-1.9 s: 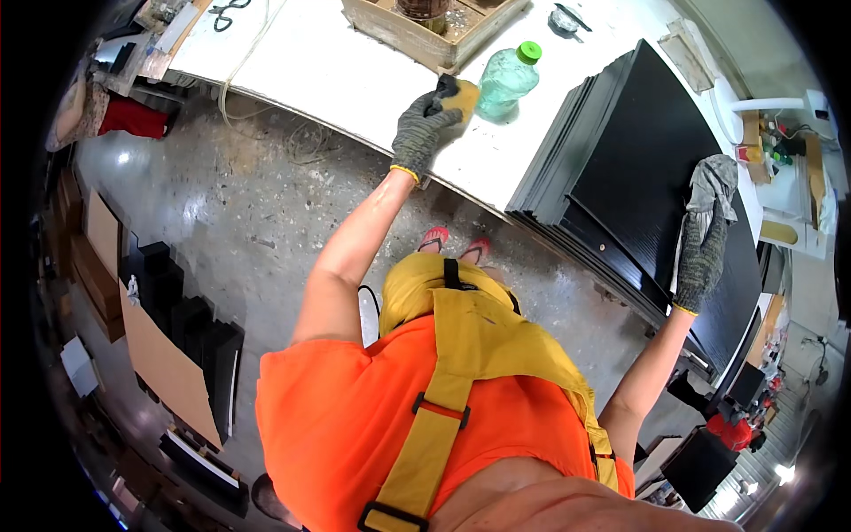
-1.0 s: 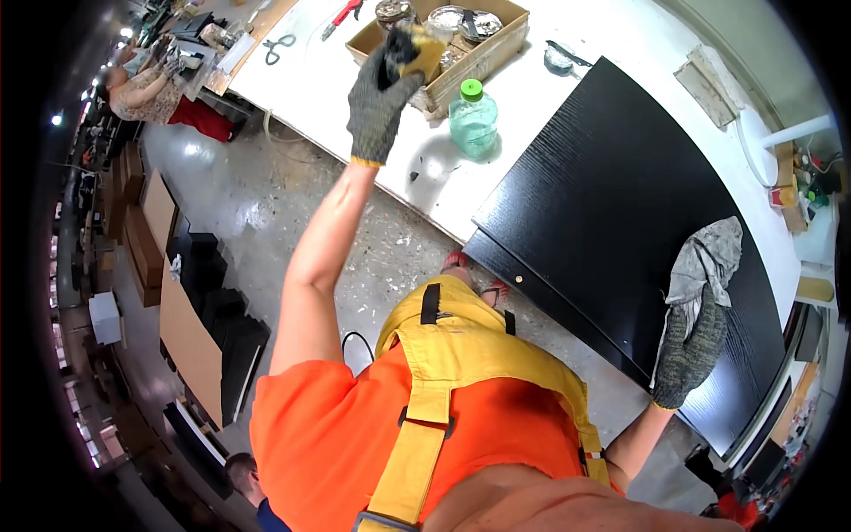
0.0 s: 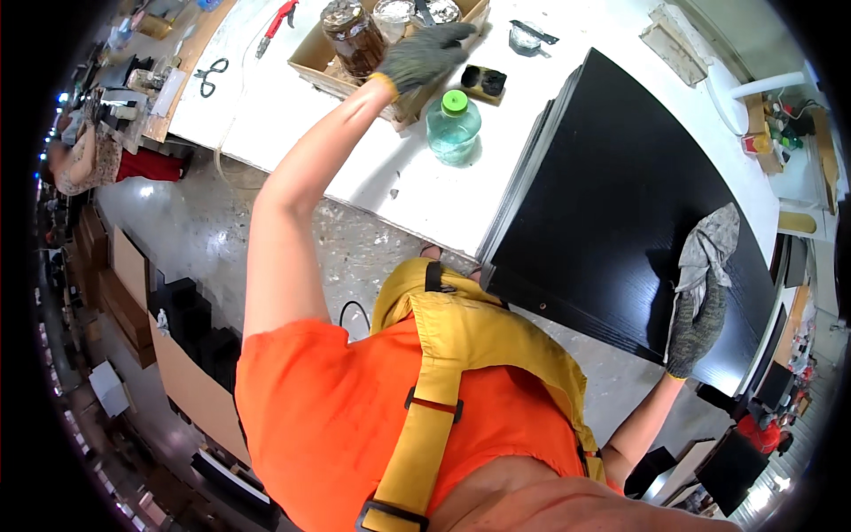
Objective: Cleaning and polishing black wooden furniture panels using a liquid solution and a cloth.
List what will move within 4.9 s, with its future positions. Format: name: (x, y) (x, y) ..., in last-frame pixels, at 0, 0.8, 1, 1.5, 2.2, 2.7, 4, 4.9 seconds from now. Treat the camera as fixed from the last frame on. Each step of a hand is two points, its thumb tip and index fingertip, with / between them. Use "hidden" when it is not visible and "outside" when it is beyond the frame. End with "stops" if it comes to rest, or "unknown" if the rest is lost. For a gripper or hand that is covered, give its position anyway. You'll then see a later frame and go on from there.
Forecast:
green plastic bottle with green cap: (453, 129) (449, 126) (434, 111) (459, 66) (641, 198) (677, 212) (673, 110) (662, 90)
gray cleaning cloth: (707, 249) (688, 220) (689, 220) (696, 223) (690, 287) (668, 278) (713, 287) (640, 283)
left hand: (463, 55)/(465, 27) (454, 144)/(442, 113) (436, 131)/(436, 107) (453, 103)/(458, 48) (599, 240)/(634, 130) (628, 197)/(698, 173) (683, 122)/(693, 74) (644, 115)/(647, 96)
right hand: (690, 293)/(711, 276) (668, 274)/(695, 240) (675, 268)/(699, 241) (680, 271)/(714, 236) (700, 277)/(704, 249) (687, 254)/(687, 230) (702, 321)/(707, 304) (601, 327)/(633, 307)

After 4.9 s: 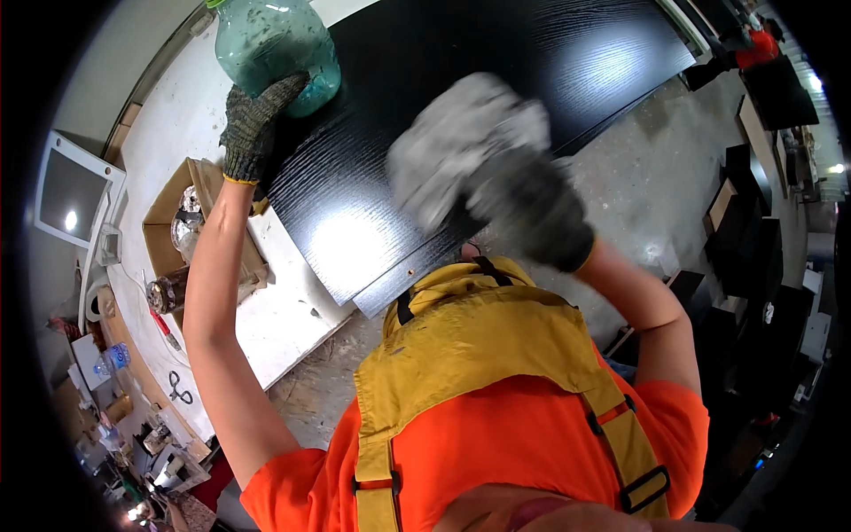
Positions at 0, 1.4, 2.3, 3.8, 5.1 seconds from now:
green plastic bottle with green cap: (275, 51) (237, 59) (237, 59) (417, 16) (271, 65)
gray cleaning cloth: (459, 140) (492, 13) (469, 24) (521, 64) (437, 33)
left hand: (293, 78)/(287, 62) (271, 71)/(243, 60) (269, 76)/(241, 65) (367, 38)/outside (294, 80)/(266, 62)
right hand: (492, 202)/(480, 160) (470, 40)/(475, 25) (476, 47)/(489, 0) (483, 87)/(495, 10) (448, 54)/(441, 38)

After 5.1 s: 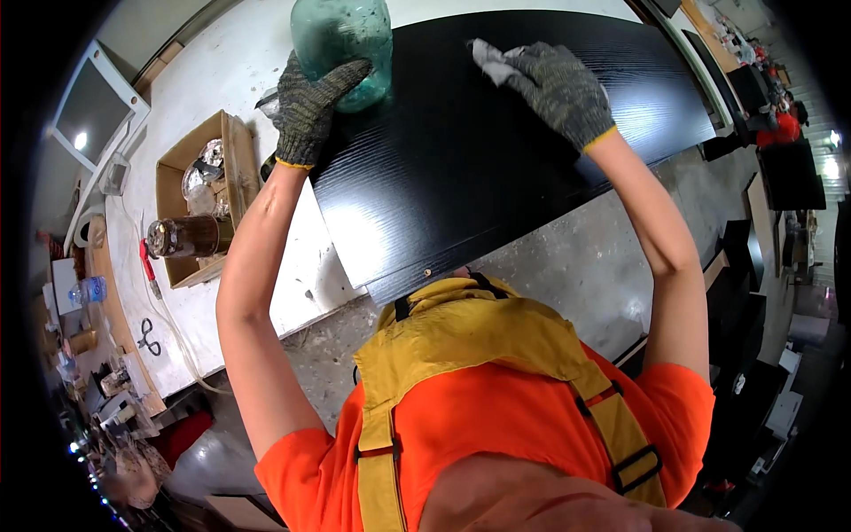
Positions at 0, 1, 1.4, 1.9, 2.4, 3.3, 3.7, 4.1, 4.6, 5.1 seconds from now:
green plastic bottle with green cap: (343, 45) (236, 255) (265, 243) (264, 240) (266, 238) (263, 230) (258, 254) (195, 163) (336, 52) (349, 82)
gray cleaning cloth: (500, 63) (375, 41) (278, 95) (285, 90) (349, 43) (259, 107) (581, 13) (441, 41) (408, 98) (369, 196)
left hand: (364, 67)/(337, 41) (267, 261)/(242, 252) (296, 256)/(268, 244) (291, 257)/(268, 240) (293, 253)/(271, 237) (291, 250)/(268, 228) (276, 264)/(260, 246) (229, 201)/(234, 177) (339, 51)/(318, 21) (345, 48)/(316, 21)
right hand: (505, 85)/(501, 68) (390, 65)/(357, 59) (300, 100)/(289, 86) (290, 91)/(295, 71) (340, 51)/(352, 33) (292, 97)/(284, 88) (559, 15)/(571, 17) (443, 60)/(425, 38) (438, 113)/(429, 86) (390, 208)/(365, 181)

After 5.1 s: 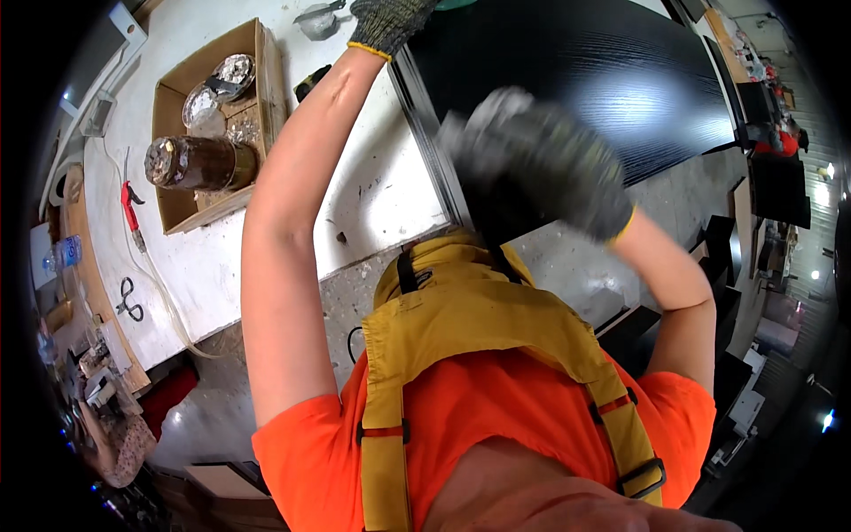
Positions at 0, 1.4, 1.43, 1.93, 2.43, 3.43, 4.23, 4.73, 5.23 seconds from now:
green plastic bottle with green cap: (455, 4) hidden hidden outside outside outside outside (621, 97) (676, 92)
gray cleaning cloth: (481, 124) (499, 188) (530, 173) (440, 211) (609, 139) (632, 141) (682, 160) (648, 169) (628, 162)
left hand: outside outside outside outside outside outside outside (579, 81)/(620, 52) (660, 43)/(696, 59)
right hand: (504, 141)/(479, 106) (533, 214)/(519, 183) (555, 205)/(544, 174) (477, 236)/(459, 200) (617, 168)/(619, 142) (638, 167)/(641, 141) (679, 163)/(688, 144) (627, 149)/(672, 126) (633, 143)/(637, 124)

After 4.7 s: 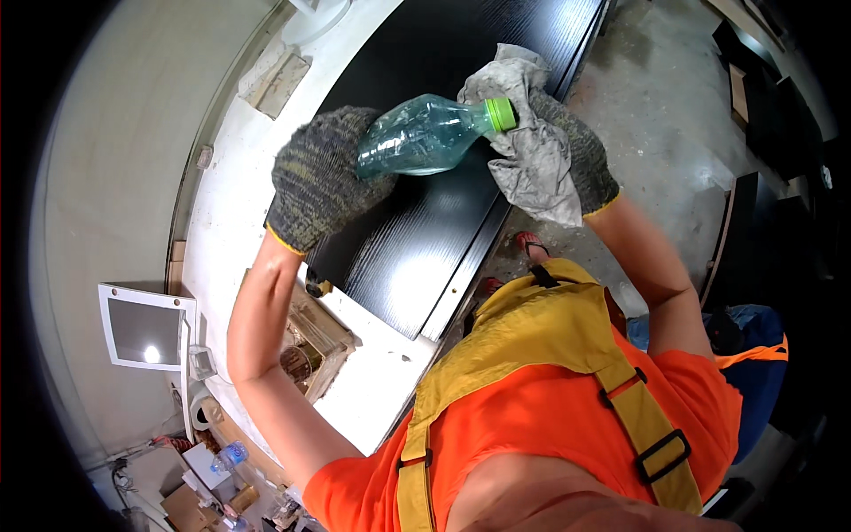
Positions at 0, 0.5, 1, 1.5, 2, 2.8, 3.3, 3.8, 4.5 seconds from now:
green plastic bottle with green cap: (425, 134) (434, 79) (428, 108) (336, 93) (342, 99) (352, 110) (238, 123) (292, 349) (304, 374)
gray cleaning cloth: (528, 140) (522, 142) (538, 128) (485, 159) (490, 155) (496, 157) (416, 287) outside (271, 177)
left hand: (387, 171)/(377, 116) (368, 80)/(395, 39) (385, 142)/(380, 88) (356, 107)/(341, 90) unknown
right hand: (496, 145)/(497, 81) (507, 124)/(496, 102) (513, 110)/(505, 77) (514, 172)/(489, 151) (527, 167)/(498, 146) (543, 172)/(516, 151) (453, 277)/(427, 268) outside (272, 186)/(297, 161)

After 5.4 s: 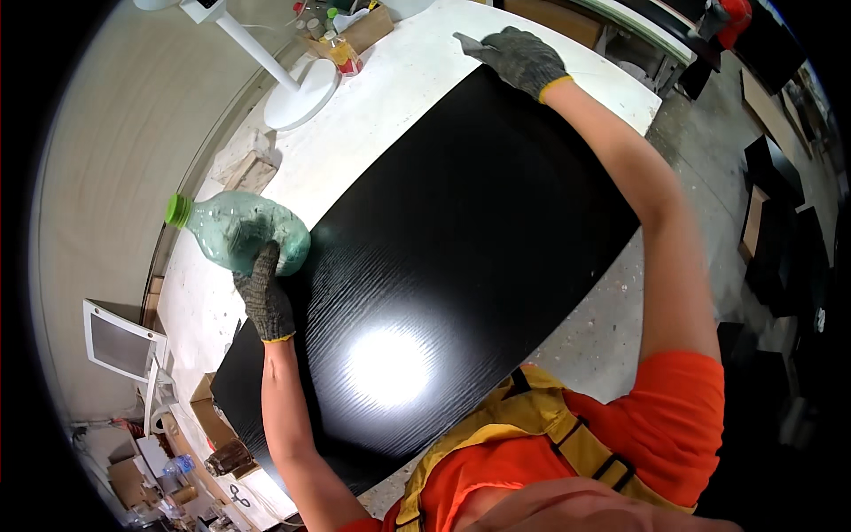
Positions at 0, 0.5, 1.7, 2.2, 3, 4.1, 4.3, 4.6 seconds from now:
green plastic bottle with green cap: (245, 233) (254, 228) (250, 212) (245, 212) (247, 211) (508, 272) (530, 274) (513, 269)
gray cleaning cloth: (476, 48) (638, 179) (706, 235) (525, 244) (600, 182) (582, 314) (577, 307) (583, 312)
black wooden panel: (452, 259) (491, 286) (492, 273) (455, 287) (440, 371) stops
left hand: (268, 242)/(258, 225) (272, 246)/(264, 222) (267, 227)/(256, 209) (265, 226)/(248, 207) (274, 229)/(249, 207) (439, 285)/(499, 226) (456, 262)/(538, 222) (442, 271)/(504, 219)
right hand: (489, 58)/(482, 47) (647, 204)/(643, 174) (696, 253)/(697, 233) (519, 298)/(517, 258) (596, 202)/(587, 172) (609, 273)/(582, 250) (608, 260)/(593, 239) (617, 260)/(591, 236)

